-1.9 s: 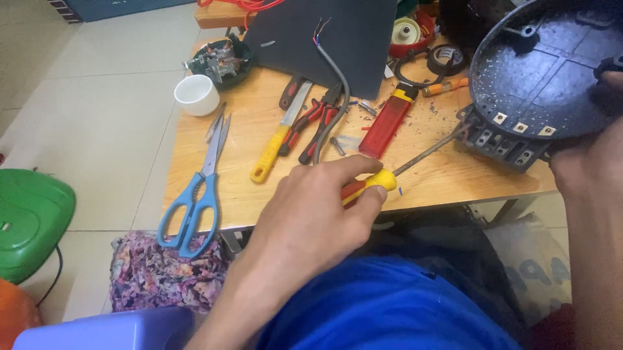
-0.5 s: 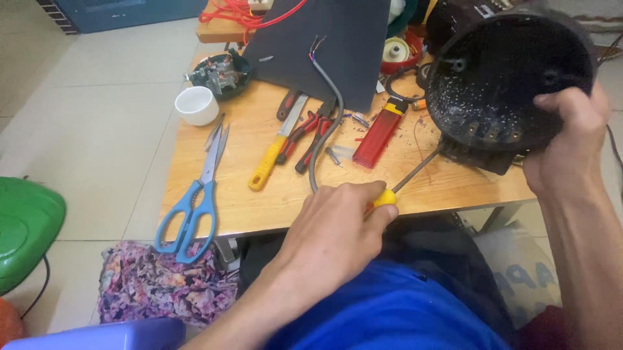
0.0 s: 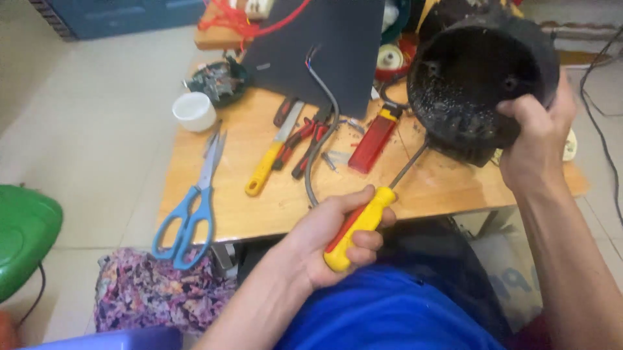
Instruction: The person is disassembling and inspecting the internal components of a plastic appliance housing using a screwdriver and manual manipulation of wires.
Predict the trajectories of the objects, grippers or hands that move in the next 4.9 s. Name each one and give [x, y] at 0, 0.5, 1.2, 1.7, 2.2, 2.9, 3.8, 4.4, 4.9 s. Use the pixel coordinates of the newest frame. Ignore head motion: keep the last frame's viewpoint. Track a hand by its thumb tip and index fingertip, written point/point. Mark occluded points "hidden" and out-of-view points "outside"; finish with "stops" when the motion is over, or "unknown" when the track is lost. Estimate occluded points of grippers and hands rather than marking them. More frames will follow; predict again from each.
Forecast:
black round plastic housing: [477, 89] [492, 91] [487, 94] [479, 93] [471, 96] [470, 89] [520, 87] [512, 86] [511, 88]
yellow and red screwdriver: [386, 194] [375, 191] [379, 200] [367, 190] [371, 195] [386, 201] [396, 200] [388, 200] [380, 200]
left hand: [374, 189]/[386, 206] [374, 214]/[357, 205] [382, 229]/[363, 205] [367, 205]/[352, 211] [380, 206]/[358, 214] [402, 233]/[386, 228] [413, 208]/[404, 219] [394, 205]/[371, 192] [387, 206]/[379, 197]
right hand: [505, 106]/[519, 78] [521, 110]/[533, 96] [516, 111]/[524, 86] [507, 111]/[522, 83] [495, 110]/[508, 76] [504, 97]/[512, 74] [554, 100]/[548, 86] [544, 97]/[539, 82] [543, 96]/[540, 87]

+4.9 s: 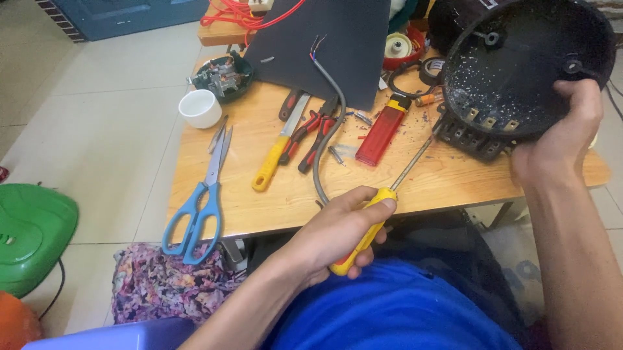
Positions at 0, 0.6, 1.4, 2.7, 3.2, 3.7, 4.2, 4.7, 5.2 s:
black round plastic housing: [526, 75] [515, 77] [493, 73] [505, 63] [513, 73] [506, 74] stops
left hand: [394, 201]/[386, 191] [367, 204]/[387, 200] [381, 206]/[369, 203] [407, 189]/[383, 174] [374, 232]/[369, 188] [380, 232]/[377, 187] [387, 226]/[389, 178] [389, 226]/[387, 191] [382, 222]/[380, 195]
right hand: [560, 83]/[558, 73] [552, 84]/[555, 85] [527, 88]/[538, 83] [492, 99]/[529, 65] [564, 73]/[567, 61] [567, 72]/[574, 79] [570, 75]/[558, 67] [574, 79]/[572, 67] [571, 80]/[556, 75]

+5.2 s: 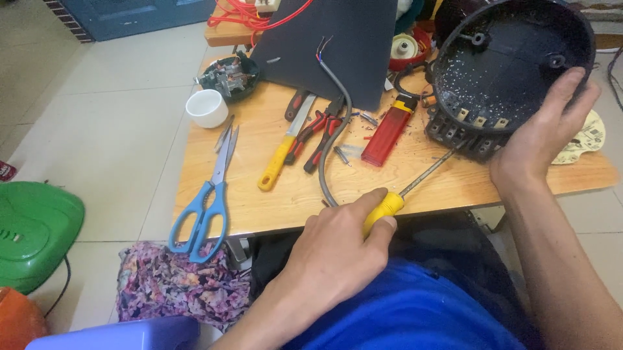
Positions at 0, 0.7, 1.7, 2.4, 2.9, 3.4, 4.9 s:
black round plastic housing: [511, 74] [487, 69] [483, 62] [491, 59] stops
yellow and red screwdriver: [394, 200] [383, 194] [412, 191] [409, 192] [400, 178] [397, 178] [387, 171]
left hand: [387, 219]/[384, 193] [369, 228]/[363, 213] [401, 189]/[415, 204] [408, 202]/[396, 224] [397, 206]/[375, 174] [395, 210]/[372, 172] [378, 164]/[357, 189]
right hand: [579, 77]/[564, 73] [491, 95]/[507, 74] [486, 116]/[507, 96] [489, 117]/[508, 94] [492, 112]/[511, 88] stops

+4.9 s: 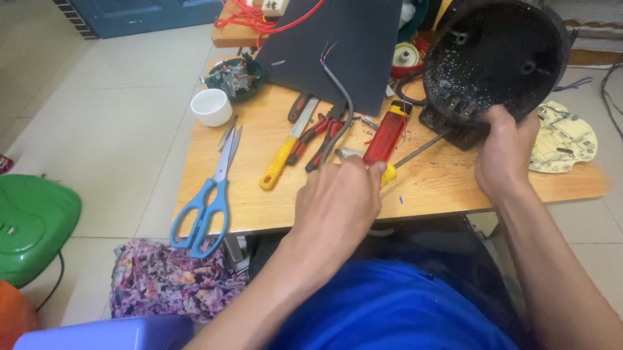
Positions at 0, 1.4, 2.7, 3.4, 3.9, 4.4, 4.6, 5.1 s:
left hand: [380, 165]/[358, 189] [396, 188]/[362, 181] [382, 171]/[356, 191] [384, 169]/[370, 180] [388, 169]/[363, 185] [389, 167]/[362, 194] [398, 195]/[368, 168] [386, 196]/[367, 162]

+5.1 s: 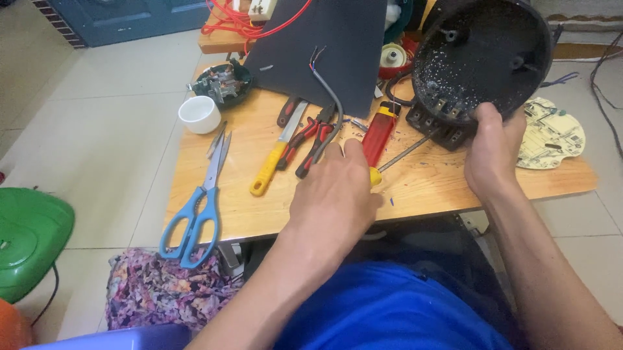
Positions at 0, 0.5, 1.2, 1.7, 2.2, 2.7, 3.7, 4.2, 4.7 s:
black round plastic housing: [481, 68] [479, 71] [477, 70] [477, 70] [479, 69] [484, 70] [472, 80] [448, 89] [469, 81]
yellow and red screwdriver: [374, 175] [379, 182] [372, 176] [374, 180] [374, 177] [373, 178] [293, 141] [308, 146] [312, 144]
left hand: [376, 199]/[356, 165] [378, 201]/[360, 168] [380, 183]/[352, 176] [382, 192]/[355, 170] [374, 190]/[354, 169] [373, 191]/[356, 169] [302, 143]/[280, 136] [419, 163]/[418, 152] [325, 159]/[299, 137]
right hand: [480, 114]/[496, 93] [479, 113]/[491, 93] [482, 114]/[490, 98] [478, 113]/[486, 95] [478, 113]/[490, 93] [488, 100]/[494, 88] [498, 86]/[495, 88] [476, 80]/[462, 89] [506, 85]/[492, 84]

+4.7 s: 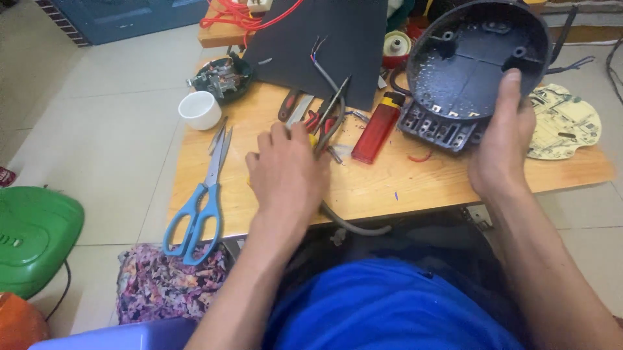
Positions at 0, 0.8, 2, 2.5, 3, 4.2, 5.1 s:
black round plastic housing: [475, 70] [515, 64] [505, 66] [487, 64] [483, 63] [465, 65] [467, 65]
yellow and red screwdriver: [311, 140] [342, 168] [365, 177] [358, 178] [354, 179] [365, 191] [372, 185]
left hand: [325, 155]/[298, 133] [345, 176]/[337, 158] [367, 185]/[358, 183] [361, 187]/[344, 188] [360, 187]/[341, 193] [373, 213]/[346, 189] [367, 172]/[344, 202]
right hand: [515, 73]/[500, 72] [539, 83]/[549, 74] [534, 87]/[533, 87] [514, 83]/[526, 88] [509, 83]/[522, 85] [483, 85]/[508, 85] [484, 84]/[512, 88]

